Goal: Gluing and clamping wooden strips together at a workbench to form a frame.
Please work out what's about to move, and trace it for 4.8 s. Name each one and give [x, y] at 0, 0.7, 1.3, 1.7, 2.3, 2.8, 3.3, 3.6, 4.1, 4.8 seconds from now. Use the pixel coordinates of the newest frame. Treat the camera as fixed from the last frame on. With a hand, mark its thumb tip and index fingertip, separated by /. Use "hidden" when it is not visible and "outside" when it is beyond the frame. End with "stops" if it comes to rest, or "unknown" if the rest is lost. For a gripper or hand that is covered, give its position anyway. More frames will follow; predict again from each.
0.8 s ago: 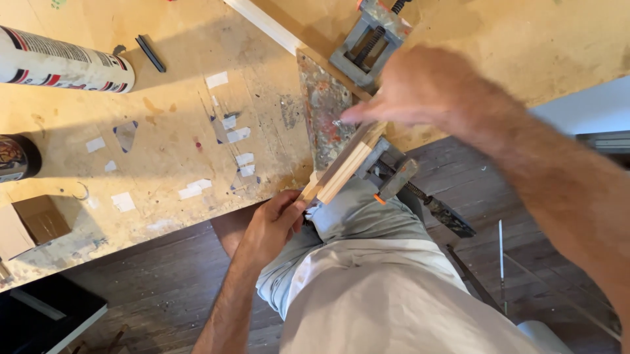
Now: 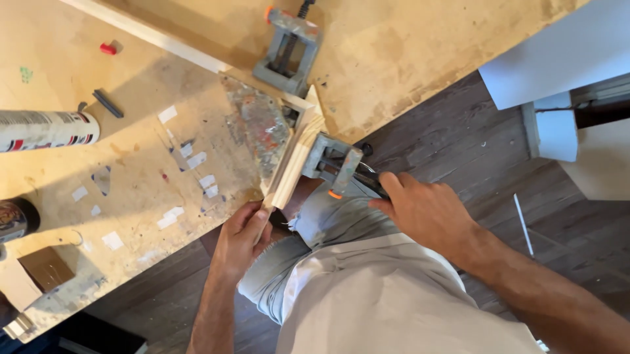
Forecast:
metal corner clamp with wooden strips: [264, 123] [263, 123] [266, 124] [266, 124] [266, 124] [266, 124] [260, 115] [250, 102] [230, 117] [258, 138]
short thin wooden strip: [275, 185] [275, 181] [280, 185] [280, 185] [274, 186] [265, 194] [241, 190] [196, 169] [147, 175] [168, 187]
left hand: [264, 211]/[274, 206] [265, 212]/[274, 207] [266, 212]/[277, 213] [266, 211]/[277, 215] [259, 212]/[267, 223] [250, 218]/[257, 211] [230, 211]/[220, 199] [169, 199]/[170, 197] [275, 248]/[279, 235] [280, 258]/[278, 254]
right hand: [377, 203]/[388, 183] [369, 202]/[390, 196] [337, 125]/[313, 104] [317, 116]/[325, 71] [300, 121]/[255, 110] [343, 55]/[306, 16] [359, 21]/outside [360, 52]/[349, 32] [357, 86]/[352, 65] [351, 151]/[378, 145]

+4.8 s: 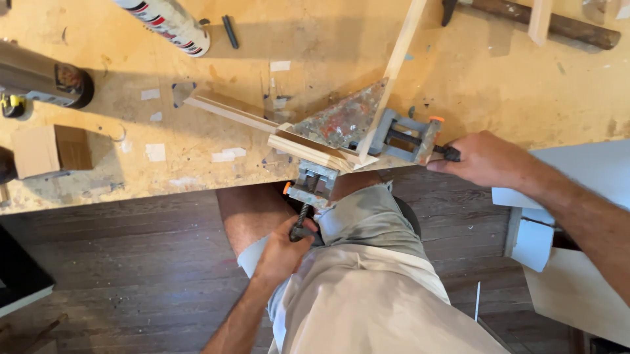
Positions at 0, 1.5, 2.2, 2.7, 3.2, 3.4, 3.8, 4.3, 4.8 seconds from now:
metal corner clamp with wooden strips: [346, 123] [341, 85] [333, 81] stops
short thin wooden strip: [264, 124] [251, 105] stops
small dark strip of V-nails: [230, 31] [230, 31] [230, 31] [289, 118] [359, 220] [369, 221] [380, 216] [388, 211] [381, 217]
left hand: [311, 237]/[313, 231] [330, 210]/[328, 201] [243, 62]/[232, 70] [293, 101]/[289, 89] [366, 231]/[356, 214] [356, 225]/[355, 218] [363, 220]/[365, 213] stops
right hand: [428, 168]/[448, 174] [360, 156]/[353, 131] [397, 120]/[383, 135] [441, 121]/[426, 162] [364, 218]/[359, 220] [370, 228]/[368, 216] [376, 223]/[379, 212] [372, 222]/[383, 212] [371, 229]/[382, 204]

